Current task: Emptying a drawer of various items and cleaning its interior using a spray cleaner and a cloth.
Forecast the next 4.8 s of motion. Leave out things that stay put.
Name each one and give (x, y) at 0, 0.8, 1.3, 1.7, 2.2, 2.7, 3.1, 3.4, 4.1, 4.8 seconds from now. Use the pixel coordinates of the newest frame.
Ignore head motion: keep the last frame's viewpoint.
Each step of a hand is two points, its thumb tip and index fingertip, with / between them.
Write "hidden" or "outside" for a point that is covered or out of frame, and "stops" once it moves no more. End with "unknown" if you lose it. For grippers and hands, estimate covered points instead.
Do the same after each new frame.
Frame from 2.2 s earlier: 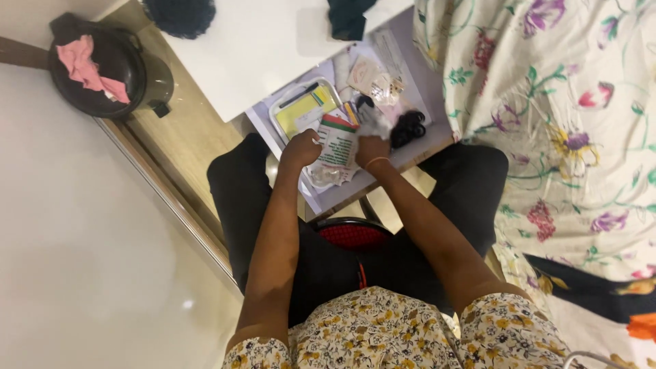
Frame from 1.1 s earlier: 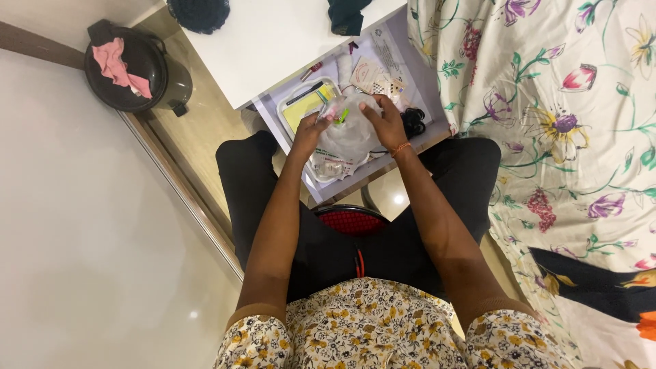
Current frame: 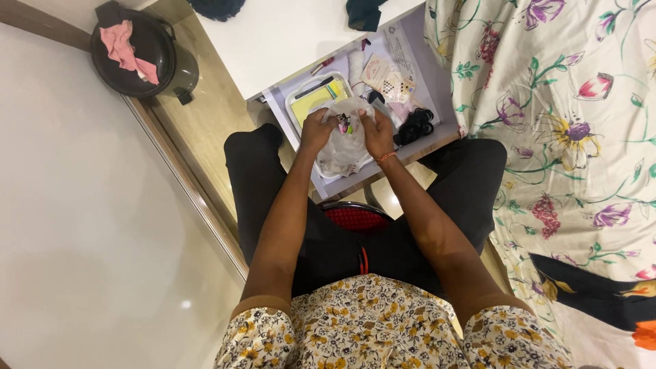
translucent plastic bag of clips: (344, 138) (344, 140) (348, 137) (349, 124) (334, 140) (321, 146) (346, 130) (344, 123) hidden hidden
left hand: (337, 120)/(339, 117) (342, 130)/(339, 124) (343, 138)/(335, 126) (332, 124)/(325, 125) (325, 121)/(324, 115) (318, 124)/(305, 118) (341, 132)/(339, 122) (341, 135)/(336, 123) (299, 98)/(302, 95) (318, 139)/(310, 136)
right hand: (361, 111)/(354, 112) (348, 126)/(357, 111) (356, 121)/(362, 110) (373, 118)/(375, 104) (350, 126)/(352, 118) (328, 159)/(327, 128) (349, 140)/(352, 125) (343, 143)/(342, 115) unknown

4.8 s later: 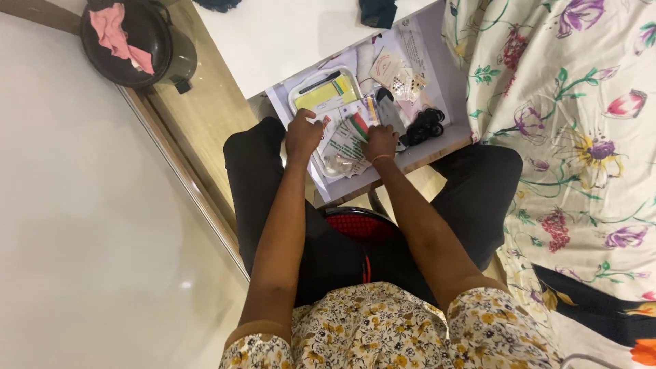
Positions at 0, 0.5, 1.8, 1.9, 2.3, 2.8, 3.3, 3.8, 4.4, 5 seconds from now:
white bag with green and red print: (350, 140) (382, 125) (339, 47) (320, 61) (308, 39) stops
small clear jar: (338, 164) (338, 164) (338, 164) (338, 164) (338, 164) (343, 169) (337, 133) (329, 82) hidden hidden
left hand: (321, 123)/(312, 119) (345, 126)/(339, 115) (305, 112)/(302, 101) (298, 113)/(293, 104) (305, 110)/(303, 103) (318, 119)/(317, 113) (315, 121)/(314, 115) (317, 115)/(314, 109) (318, 117)/(316, 110) (337, 130)/(333, 124)
right hand: (364, 146)/(370, 136) (394, 117)/(392, 102) (372, 49)/(370, 37) (352, 69)/(353, 64) (355, 162)/(356, 151) (348, 173)/(349, 162) (336, 149)/(330, 138) (354, 88)/(360, 73) (353, 11)/(357, 13) (412, 127)/(414, 124)

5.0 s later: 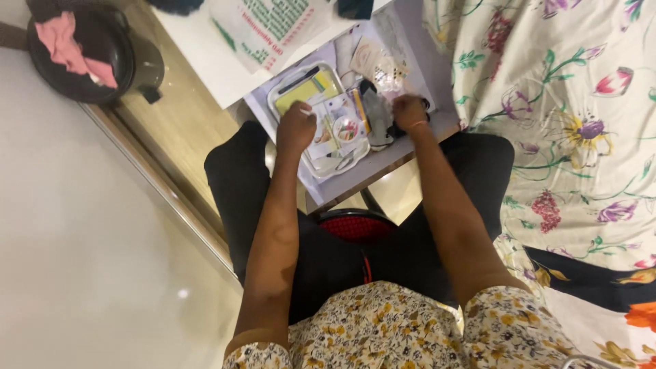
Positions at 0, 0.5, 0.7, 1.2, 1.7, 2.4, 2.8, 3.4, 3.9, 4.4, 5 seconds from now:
grey and black sock: (376, 112) (372, 97) (373, 87) (311, 127) (368, 77) (420, 54) stops
clear packet with pink and white card: hidden hidden hidden (385, 97) (385, 97) (378, 100) (377, 104) (346, 95) (343, 113) (322, 108) (340, 127)
left hand: (313, 115)/(308, 109) (319, 120)/(312, 113) (316, 121)/(310, 112) (309, 103)/(299, 93) (320, 97)/(302, 82) (329, 122)/(321, 104) (331, 125)/(323, 107) (340, 112)/(336, 100) (332, 118)/(331, 105) (322, 117)/(317, 110) (330, 124)/(319, 101)
right hand: (394, 103)/(396, 100) (370, 114)/(377, 102) (371, 97)/(375, 82) (310, 141)/(319, 118) (389, 75)/(394, 73) (374, 117)/(385, 118) (373, 122)/(388, 99) (342, 121)/(354, 84) (348, 116)/(353, 104) (349, 115)/(348, 106) (352, 123)/(342, 109)

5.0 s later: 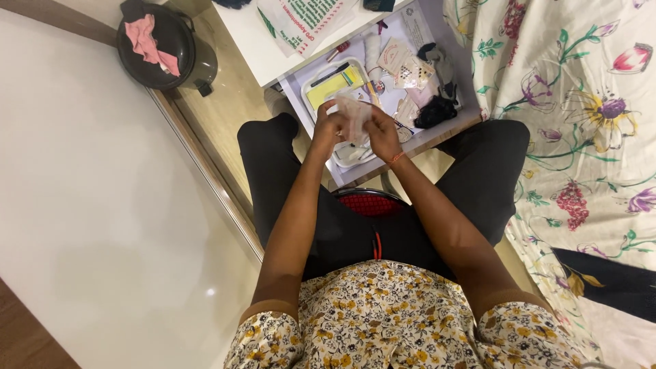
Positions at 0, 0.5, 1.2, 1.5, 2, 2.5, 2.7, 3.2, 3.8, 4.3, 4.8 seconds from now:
clear packet with pink and white card: (353, 117) (352, 93) hidden hidden hidden hidden hidden hidden hidden hidden hidden
small round white container: (358, 116) (358, 116) (358, 116) (358, 116) (356, 109) (351, 77) outside (301, 0) (291, 2) stops
beddy booklet: (348, 100) (348, 100) (348, 100) (348, 100) (348, 100) (348, 100) (348, 100) (348, 100) (347, 113) (350, 111) (387, 43)
left hand: (346, 122)/(337, 101) (334, 104)/(325, 89) (306, 63)/(305, 52) (325, 90)/(326, 85) (349, 130)/(345, 122) (337, 82)/(338, 80) (312, 58)/(321, 53) (310, 85)/(310, 77) (311, 85)/(311, 76) (310, 87)/(309, 79) (310, 91)/(309, 82)
right hand: (367, 120)/(358, 107) (366, 103)/(371, 93) outside (375, 91)/(375, 89) (360, 127)/(355, 108) (363, 71)/(359, 80) (353, 16)/(351, 10) (314, 30)/(309, 5) (365, 122)/(374, 86) (384, 109)/(386, 107) (414, 72)/(418, 59)

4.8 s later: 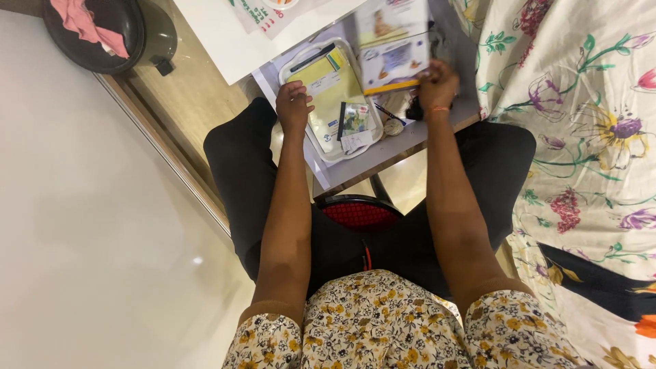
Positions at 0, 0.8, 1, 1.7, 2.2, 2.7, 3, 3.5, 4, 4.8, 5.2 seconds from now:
beddy booklet: (393, 43) (338, 104) (330, 92) (310, 90) (309, 90) (331, 96) (329, 94) (328, 101) (345, 114) (535, 129) (410, 143)
small white paper slip: (356, 141) (356, 141) (356, 141) (343, 154) (361, 96) (358, 84) (354, 84) (354, 84) hidden hidden hidden
white plastic tray: (331, 100) (331, 100) (331, 100) (331, 100) (331, 100) (331, 100) (331, 100) (333, 98) (353, 118) (565, 178) (441, 190)
left hand: (303, 93)/(302, 83) (348, 156)/(341, 128) (350, 137)/(335, 111) (324, 126)/(303, 89) (327, 128)/(307, 92) (346, 133)/(337, 116) (339, 142)/(333, 120) (340, 148)/(335, 128) (333, 132)/(329, 130) (348, 163)/(348, 141) (389, 176)/(363, 140)
right hand: (420, 76)/(425, 63) (371, 132)/(360, 120) (349, 133)/(338, 126) (341, 161)/(340, 149) (367, 107)/(367, 102) (370, 111)/(373, 109) (348, 120)/(371, 104) (347, 123)/(373, 104) (363, 131)/(371, 117) (547, 161)/(556, 127) (436, 160)/(441, 134)

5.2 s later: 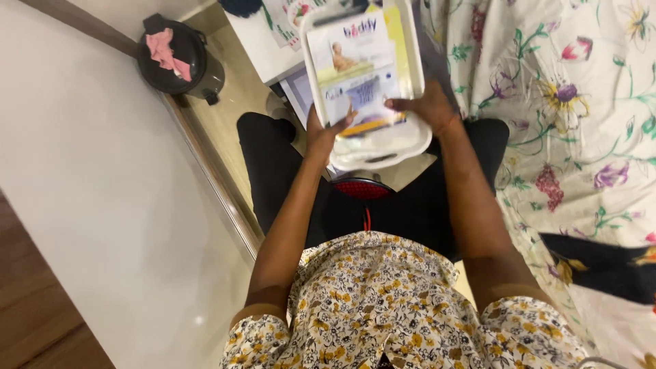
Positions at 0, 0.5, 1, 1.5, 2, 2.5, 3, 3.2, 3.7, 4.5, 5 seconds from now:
beddy booklet: (358, 74) (337, 85) (274, 33) (256, 7) outside (265, 12) (265, 12) (265, 12) (265, 12) (266, 3) (245, 4)
white plastic tray: (365, 78) (344, 90) (283, 38) (264, 9) outside (274, 23) (274, 23) (274, 23) (274, 23) (272, 13) (250, 16)
dark blue pencil: (373, 120) (373, 120) (373, 120) (373, 120) (373, 120) (373, 120) (369, 118) (359, 148) (350, 143) stops
small round beige trinket: (379, 137) (379, 137) (379, 137) (379, 137) (379, 137) (379, 137) (372, 132) (368, 130) (360, 125) (339, 126) (338, 128)
left hand: (353, 119)/(336, 97) (338, 119)/(328, 103) (284, 71)/(276, 59) (270, 62)/(255, 53) (264, 63)/(242, 44) (259, 64)/(236, 44) (306, 92)/(304, 82) (306, 101)/(301, 92) (309, 100)/(302, 91) (269, 63)/(273, 62) (232, 43)/(225, 36)
right hand: (391, 109)/(396, 93) (388, 130)/(379, 129) (333, 85)/(327, 83) (313, 57)/(309, 56) (311, 32)/(308, 39) (332, 36)/(329, 44) (371, 123)/(374, 118) (366, 136)/(368, 128) (357, 122)/(362, 115) (345, 125)/(347, 121) (348, 124)/(349, 120)

